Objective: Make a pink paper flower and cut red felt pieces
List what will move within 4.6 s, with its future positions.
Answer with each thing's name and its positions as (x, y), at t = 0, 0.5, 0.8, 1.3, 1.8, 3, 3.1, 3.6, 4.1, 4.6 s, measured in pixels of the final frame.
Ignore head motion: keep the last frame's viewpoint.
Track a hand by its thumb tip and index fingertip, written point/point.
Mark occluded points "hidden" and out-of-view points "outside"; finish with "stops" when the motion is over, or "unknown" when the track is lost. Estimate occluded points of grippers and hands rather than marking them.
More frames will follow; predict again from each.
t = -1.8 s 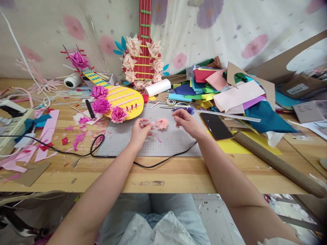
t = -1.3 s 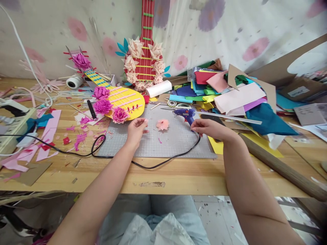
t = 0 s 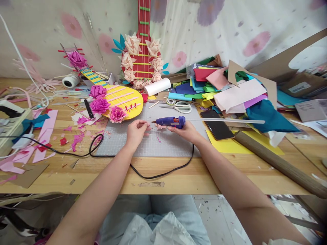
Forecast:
blue hot glue gun: (173, 122) (171, 123) (171, 123) (171, 123) (171, 123) (183, 112) stops
right hand: (167, 128)/(164, 125) (165, 130)/(163, 126) (165, 130)/(162, 125) (165, 129)/(162, 125) (165, 129)/(162, 125) (181, 124)/(190, 121) (177, 127)/(185, 124) (159, 120)/(164, 115) (160, 122)/(164, 117) (158, 124)/(162, 117)

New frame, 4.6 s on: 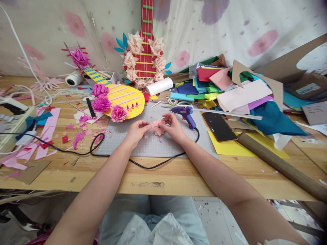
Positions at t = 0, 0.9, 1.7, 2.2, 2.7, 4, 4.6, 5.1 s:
right hand: (159, 124)/(163, 117) (158, 125)/(162, 117) (158, 125)/(162, 117) (158, 124)/(163, 116) (158, 124)/(163, 116) (156, 125)/(162, 117) (157, 124)/(162, 116) (154, 129)/(160, 115)

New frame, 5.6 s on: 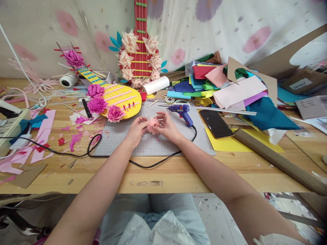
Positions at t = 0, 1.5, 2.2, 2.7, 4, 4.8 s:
left hand: (152, 122)/(147, 119) (150, 119)/(143, 116) (147, 115)/(145, 115) (152, 125)/(145, 117) (153, 125)/(147, 118) (149, 118)/(147, 120)
right hand: (152, 128)/(157, 114) (157, 121)/(160, 114) (158, 125)/(159, 110) (159, 118)/(161, 111) (156, 114)/(159, 110) (154, 114)/(156, 112)

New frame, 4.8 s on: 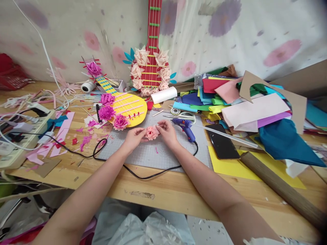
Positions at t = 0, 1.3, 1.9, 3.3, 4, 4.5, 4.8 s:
light pink paper flower: (151, 133) (151, 134) (151, 134) (139, 120) stops
left hand: (150, 130)/(149, 131) (138, 123)/(139, 119) (151, 135)/(153, 132) (139, 126)/(139, 120) (163, 132)/(167, 132) (161, 129)/(162, 132) (151, 125)/(151, 134)
right hand: (157, 126)/(159, 124) (160, 127)/(163, 126) (162, 126)/(164, 121) (160, 129)/(161, 128) (164, 132)/(161, 125) (165, 136)/(160, 124) (166, 133)/(165, 124)

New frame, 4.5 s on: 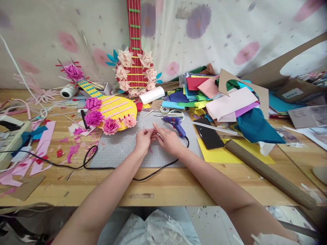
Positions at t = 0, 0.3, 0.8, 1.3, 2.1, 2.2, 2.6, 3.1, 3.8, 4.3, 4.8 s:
red felt piece: (139, 106) (139, 106) (139, 106) (139, 106) (139, 106) (139, 106) (139, 106) (139, 106) (141, 104) (149, 124) (147, 129)
left hand: (153, 129)/(154, 132) (143, 126)/(143, 135) (159, 145)/(159, 138) (142, 147)/(144, 147) (100, 151)/(104, 146) (91, 144)/(93, 144) (83, 122)/(89, 126) (83, 126)/(83, 126) (71, 128)/(82, 127) (146, 134)/(142, 130) (145, 132)/(142, 128)
right hand: (157, 136)/(152, 124) (158, 132)/(156, 124) (157, 135)/(159, 137) (157, 138)/(158, 140) (148, 136)/(149, 138) (147, 137)/(150, 139) (146, 129)/(154, 138) (140, 109)/(143, 108) (142, 106)/(147, 102) (151, 127)/(155, 122) (149, 133)/(153, 126)

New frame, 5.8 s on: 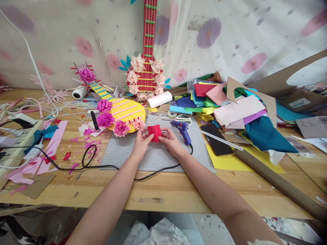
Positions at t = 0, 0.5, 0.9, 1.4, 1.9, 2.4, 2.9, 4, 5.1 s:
red felt piece: (154, 133) (153, 133) (153, 134) (156, 135) (154, 136) (157, 133) (158, 136) (159, 138) (162, 138)
left hand: (155, 134)/(148, 130) (158, 136)/(155, 133) (155, 136)/(153, 133) (155, 138)/(155, 135) (154, 138)/(154, 137) (157, 139)/(151, 130) (158, 140)/(157, 134) (158, 142)/(157, 141) (149, 136)/(149, 125)

